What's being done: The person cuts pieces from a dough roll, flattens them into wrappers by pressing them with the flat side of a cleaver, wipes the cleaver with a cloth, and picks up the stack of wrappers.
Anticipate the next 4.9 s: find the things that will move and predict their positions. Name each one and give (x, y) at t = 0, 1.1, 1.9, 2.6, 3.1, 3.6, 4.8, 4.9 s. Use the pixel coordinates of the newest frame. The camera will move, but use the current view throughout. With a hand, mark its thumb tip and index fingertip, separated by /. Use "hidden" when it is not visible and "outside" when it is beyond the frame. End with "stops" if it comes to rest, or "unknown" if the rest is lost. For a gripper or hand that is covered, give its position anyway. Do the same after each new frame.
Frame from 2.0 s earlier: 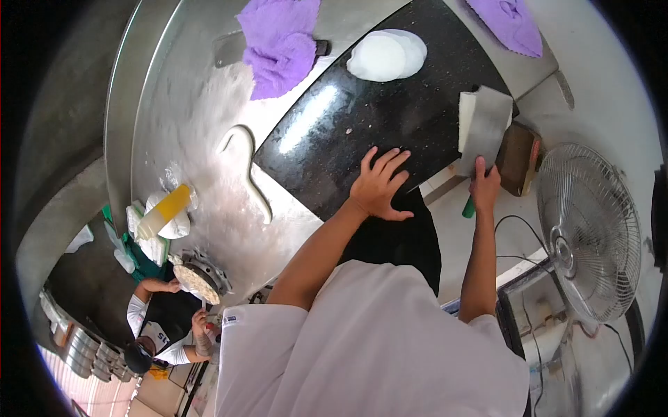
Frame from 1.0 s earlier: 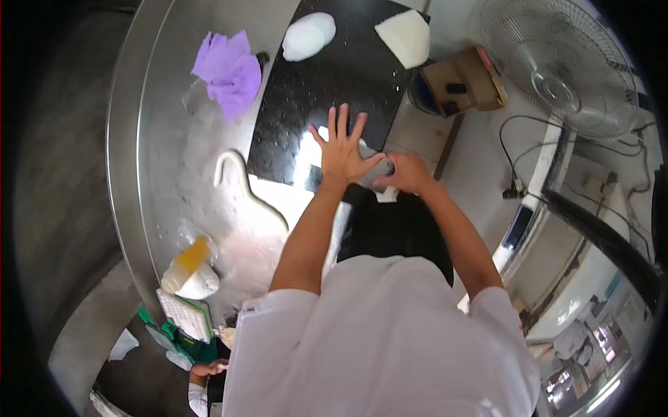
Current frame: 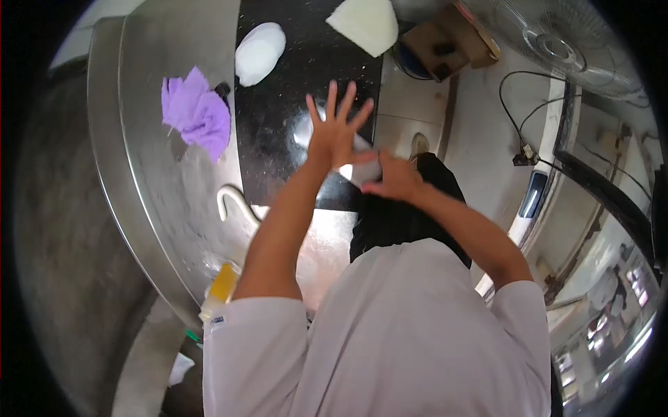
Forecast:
cleaver with green handle: (352, 154) (363, 141) (360, 117) (349, 135) (348, 112) (359, 137) (343, 141) (341, 133)
round dough wrapper: (345, 172) (345, 172) (345, 172) (345, 172) (345, 172) (350, 172) (231, 97) (238, 68)
left hand: (374, 152)/(371, 99) (388, 129)/(366, 80) (381, 108)/(350, 62) (371, 130)/(370, 83) (362, 105)/(362, 54) (340, 146)/(365, 132) (239, 105)/(231, 95) (240, 86)/(231, 76)
right hand: (365, 186)/(378, 152) (394, 160)/(393, 126) (395, 141)/(385, 105) (376, 164)/(381, 130) (370, 139)/(376, 101) (371, 166)/(379, 144) (384, 146)/(384, 126) (383, 137)/(384, 117)

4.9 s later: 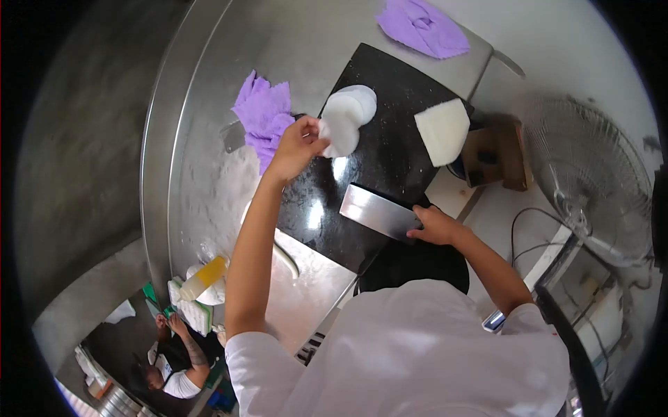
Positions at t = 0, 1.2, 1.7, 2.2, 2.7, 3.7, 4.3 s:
cleaver with green handle: (380, 213) (312, 240) (306, 266) (297, 273) (291, 285) (374, 228) (451, 184)
long white dough roll: (282, 254) (268, 232) (269, 237) (265, 236) (271, 232) (270, 226) (270, 226)
round dough wrapper: hidden hidden hidden hidden hidden (300, 252) (372, 234)
left hand: (327, 140)/(323, 125) (290, 284)/(284, 282) (298, 287)/(290, 283) (294, 288)/(292, 285) (291, 289)/(287, 286) (300, 252)/(296, 248) (370, 230)/(365, 199)
right hand: (410, 232)/(417, 215) (337, 243)/(325, 226) (331, 273)/(326, 263) (319, 283)/(314, 272) (311, 293)/(306, 283) (384, 262)/(392, 251) (445, 223)/(450, 213)

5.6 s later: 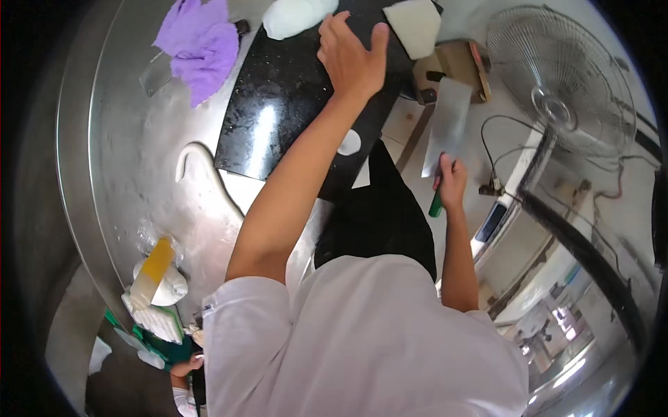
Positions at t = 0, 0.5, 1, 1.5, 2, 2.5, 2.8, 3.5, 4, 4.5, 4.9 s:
cleaver with green handle: (447, 129) (363, 162) (357, 110) (361, 110) (367, 111) (366, 108) (377, 101) (370, 107) (369, 93) (393, 75) (369, 142)
left hand: (397, 37)/(342, 8) (381, 131)/(353, 89) (384, 105)/(383, 50) (384, 118)/(399, 66) (391, 107)/(393, 55) (393, 105)/(390, 53) (408, 96)/(394, 41) (402, 102)/(393, 48) (392, 99)/(409, 47) (392, 83)/(416, 39) (353, 126)/(373, 121)
right hand: (444, 152)/(442, 167) (373, 181)/(381, 159) (366, 148)/(385, 119) (364, 157)/(380, 129) (377, 154)/(389, 120) (386, 138)/(393, 104) (395, 131)/(399, 94) (394, 135)/(399, 100) (382, 132)/(397, 99) (392, 89)/(406, 70) (368, 171)/(380, 150)

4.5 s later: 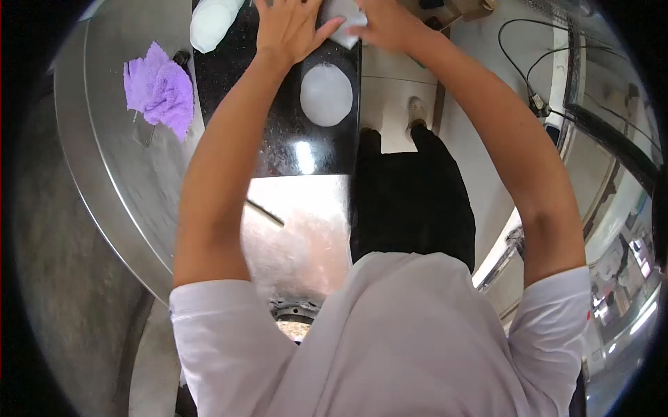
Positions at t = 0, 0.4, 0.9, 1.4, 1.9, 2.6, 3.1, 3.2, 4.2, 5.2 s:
cleaver with green handle: (339, 18) (351, 98) (342, 155) (320, 101) (301, 113) (279, 209) (286, 182) (286, 146) outside (422, 122)
long white dough roll: (261, 212) (261, 212) (261, 212) (261, 212) (261, 212) (212, 181) stops
round dough wrapper: (327, 95) (328, 112) (254, 89) (199, 29) hidden hidden hidden hidden hidden hidden
round dough wrapper: hidden hidden hidden hidden hidden hidden (255, 260) (248, 244) hidden (326, 112)
left hand: (343, 25)/outside (321, 90)/(343, 75) (253, 88)/(249, 76) (193, 39)/(175, 40) (250, 227)/(239, 221) (275, 231)/(268, 230) (259, 255)/(252, 258) (252, 237)/(242, 240) (353, 69)/(299, 51) (316, 55)/(267, 40)
right hand: (349, 31)/(358, 5) (365, 130)/(373, 101) (378, 183)/(387, 159) (370, 98)/(364, 76) (347, 90)/(327, 79) (309, 203)/(288, 189) (328, 193)/(309, 169) (334, 176)/(321, 146) outside (414, 148)/(431, 136)

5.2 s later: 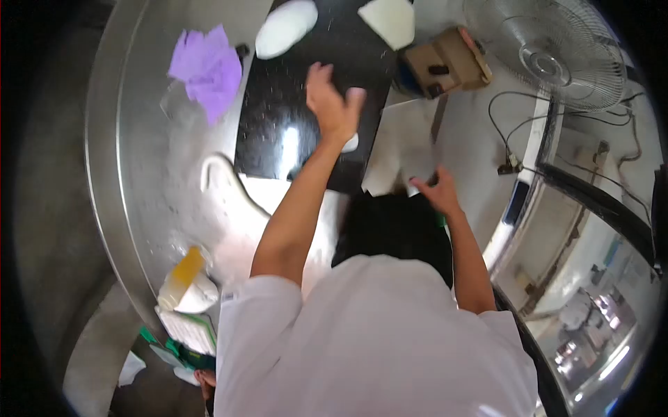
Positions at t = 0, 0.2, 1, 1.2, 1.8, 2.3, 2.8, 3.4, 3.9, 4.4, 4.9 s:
cleaver with green handle: (420, 162) (359, 150) (360, 113) (357, 123) (364, 124) (361, 104) (363, 89) (360, 98) (363, 116) (369, 177) (384, 105)
round dough wrapper: (350, 142) (350, 142) (350, 142) (350, 142) (350, 142) (350, 142) (350, 142) (350, 142) (348, 141) (330, 108) (286, 27)
left hand: (360, 88)/(328, 64) (365, 129)/(350, 97) (381, 103)/(372, 56) (377, 110)/(375, 60) (384, 120)/(379, 72) (384, 96)/(366, 48) (380, 79)/(362, 33) (377, 94)/(384, 49) (350, 123)/(379, 117) (327, 101)/(326, 98) (280, 30)/(271, 20)
right hand: (411, 181)/(424, 175) (375, 173)/(381, 152) (375, 145)/(389, 115) (367, 156)/(384, 125) (387, 158)/(393, 125) (391, 136)/(390, 101) (383, 98)/(386, 75) (373, 129)/(386, 95) (372, 149)/(382, 128) (388, 209)/(401, 192) (414, 130)/(421, 114)

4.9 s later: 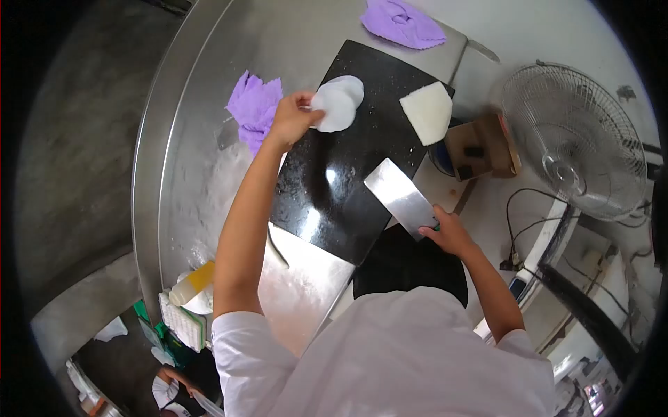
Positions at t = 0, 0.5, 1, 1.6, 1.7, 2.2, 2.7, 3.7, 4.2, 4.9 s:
cleaver with green handle: (402, 198) (353, 209) (279, 261) (364, 213) (416, 203) (452, 167) (449, 86) (418, 237) (372, 201) (371, 210)
long white dough roll: (274, 249) (274, 249) (258, 212) stops
small dough piece: hidden hidden hidden (320, 244) (358, 224) (365, 221) (364, 221) (362, 220) (362, 220) hidden
left hand: (326, 114)/(321, 99) (254, 260)/(253, 254) (280, 269)/(272, 266) (322, 245)/(320, 238) (358, 224)/(359, 216) (371, 214)/(369, 192) (403, 208)/(382, 166) (368, 175)/(347, 151) (392, 196)/(390, 152) (392, 208)/(406, 164)
right hand: (421, 227)/(432, 212) (388, 224)/(392, 210) (303, 262)/(302, 254) (374, 245)/(384, 234) (416, 237)/(425, 228) (453, 201)/(459, 193) (450, 129)/(459, 121) (416, 262)/(423, 262) (384, 228)/(402, 206) (377, 241)/(393, 218)

